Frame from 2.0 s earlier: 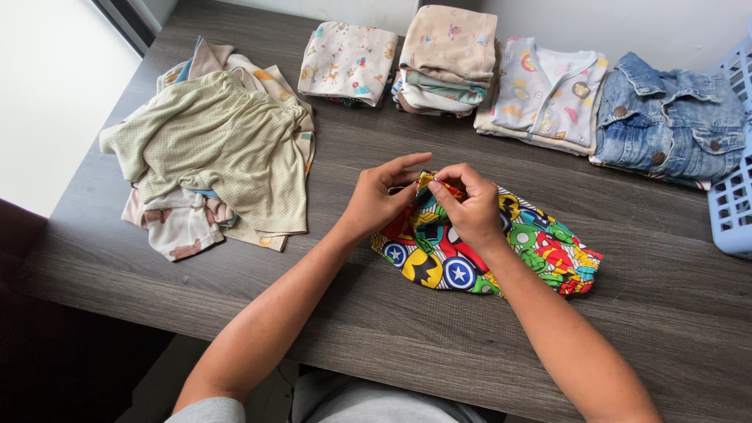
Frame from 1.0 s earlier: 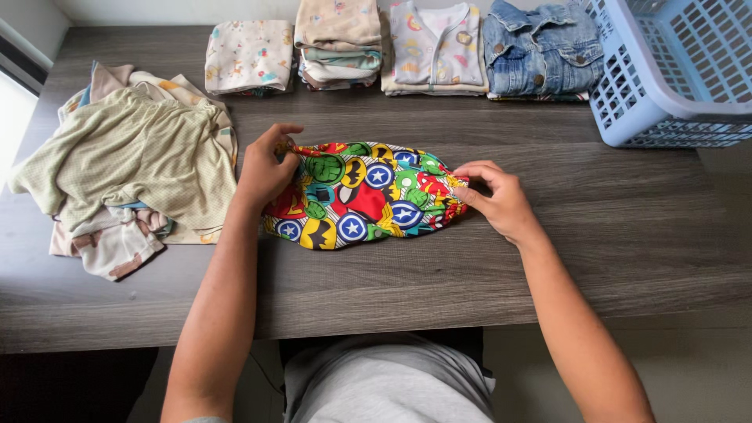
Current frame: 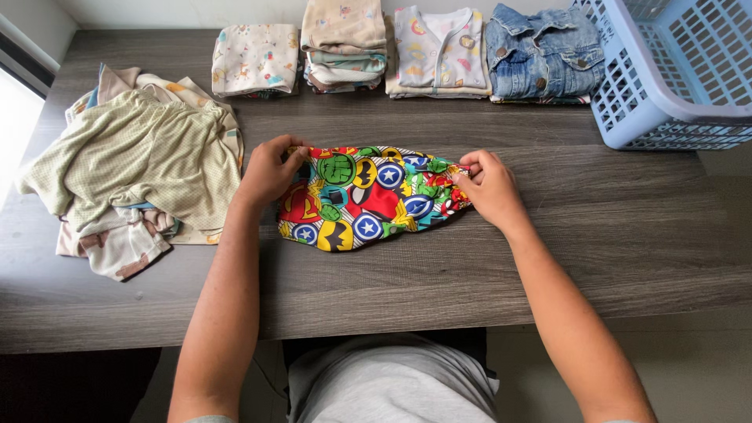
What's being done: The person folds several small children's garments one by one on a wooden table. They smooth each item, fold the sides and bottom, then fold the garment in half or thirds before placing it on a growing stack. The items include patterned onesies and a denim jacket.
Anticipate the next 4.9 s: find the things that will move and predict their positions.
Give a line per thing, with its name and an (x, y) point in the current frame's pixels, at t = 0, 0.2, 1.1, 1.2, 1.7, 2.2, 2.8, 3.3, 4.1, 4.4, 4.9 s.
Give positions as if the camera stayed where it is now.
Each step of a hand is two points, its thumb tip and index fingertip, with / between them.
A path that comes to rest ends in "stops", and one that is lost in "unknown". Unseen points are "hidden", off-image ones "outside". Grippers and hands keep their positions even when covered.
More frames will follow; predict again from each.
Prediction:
colorful superhero-print children's shorts: (371, 197) (374, 196) (369, 137) (370, 154) (384, 184) (380, 174) stops
left hand: (306, 150)/(305, 145) (305, 153)/(305, 148) (235, 88)/(234, 86) (237, 95)/(231, 83) (315, 137)/(304, 110) (363, 185)/(344, 151) (370, 212)/(335, 149) (391, 205)/(374, 156) (352, 173)/(334, 141) (364, 198)/(340, 147) (359, 172)/(346, 141)
right hand: (456, 177)/(465, 164) (459, 181)/(468, 170) (492, 131)/(496, 100) (493, 144)/(486, 116) (457, 163)/(462, 157) (389, 147)/(397, 140) (389, 176)/(396, 146) (408, 191)/(410, 163) (400, 176)/(402, 172) (399, 179)/(410, 143) (366, 180)/(377, 145)

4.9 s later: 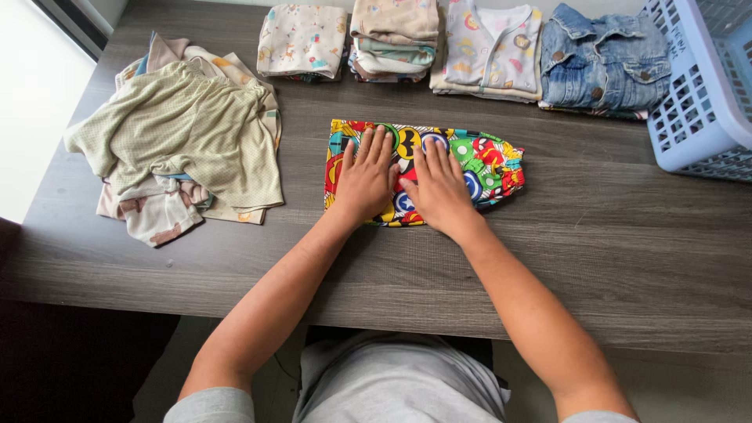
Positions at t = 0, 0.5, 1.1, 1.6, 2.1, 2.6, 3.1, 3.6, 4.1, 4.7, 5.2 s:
left hand: (397, 165)/(387, 132) (369, 160)/(360, 124) (475, 185)/(473, 148) (483, 193)/(475, 138) (476, 181)/(485, 136) (426, 176)/(412, 138) (417, 176)/(402, 141) (365, 163)/(352, 129) (407, 196)/(409, 161) (387, 234)/(390, 201) (399, 208)/(389, 201)
right hand: (403, 175)/(419, 139) (450, 167)/(457, 144) (495, 138)/(511, 132) (496, 148)/(513, 122) (499, 149)/(516, 116) (437, 174)/(460, 147) (430, 166)/(435, 146) (437, 168)/(455, 133) (491, 174)/(490, 157) (451, 217)/(458, 197) (432, 222)/(431, 210)

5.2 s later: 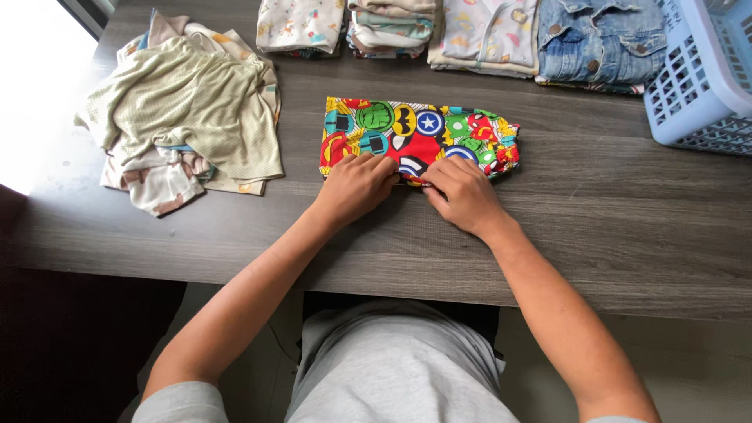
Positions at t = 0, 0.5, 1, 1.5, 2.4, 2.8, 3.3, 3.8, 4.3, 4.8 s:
colorful superhero-print children's shorts: (417, 142) (418, 145) (414, 149) (415, 145) (423, 136) (422, 133) (421, 133) (422, 130) (419, 127) (431, 153)
left hand: (396, 178)/(386, 171) (362, 158)/(353, 127) (349, 164)/(340, 130) (421, 154)/(422, 123) (425, 169)/(424, 156) (414, 173)/(434, 150) (416, 172)/(436, 142) (348, 144)/(320, 108) (319, 132)/(326, 105) (369, 192)/(385, 177)
right hand: (427, 192)/(426, 180) (431, 164)/(427, 147) (434, 157)/(437, 146) (472, 138)/(477, 127) (493, 132)/(510, 112) (489, 114)/(512, 84) (500, 122)/(524, 95) (368, 159)/(364, 149) (365, 165)/(360, 155) (440, 220)/(433, 211)

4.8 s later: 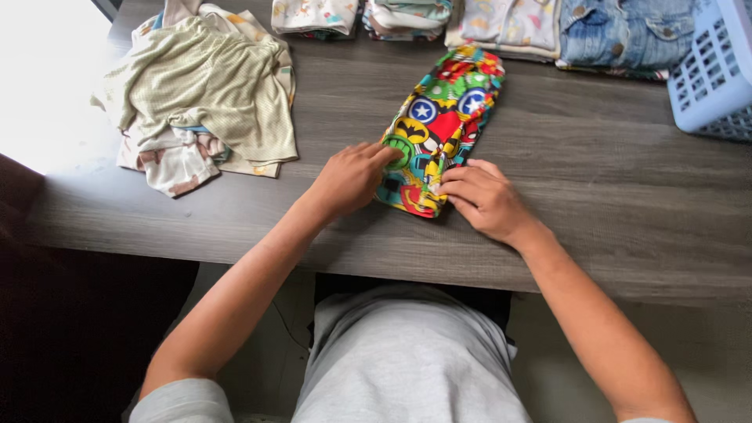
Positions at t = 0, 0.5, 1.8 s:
colorful superhero-print children's shorts: (443, 130) (439, 147) (446, 139)
left hand: (378, 171)/(395, 155) (376, 211)/(394, 208) (403, 201)/(396, 187)
right hand: (450, 200)/(443, 190) (465, 230)/(453, 215) (466, 213)/(470, 200)

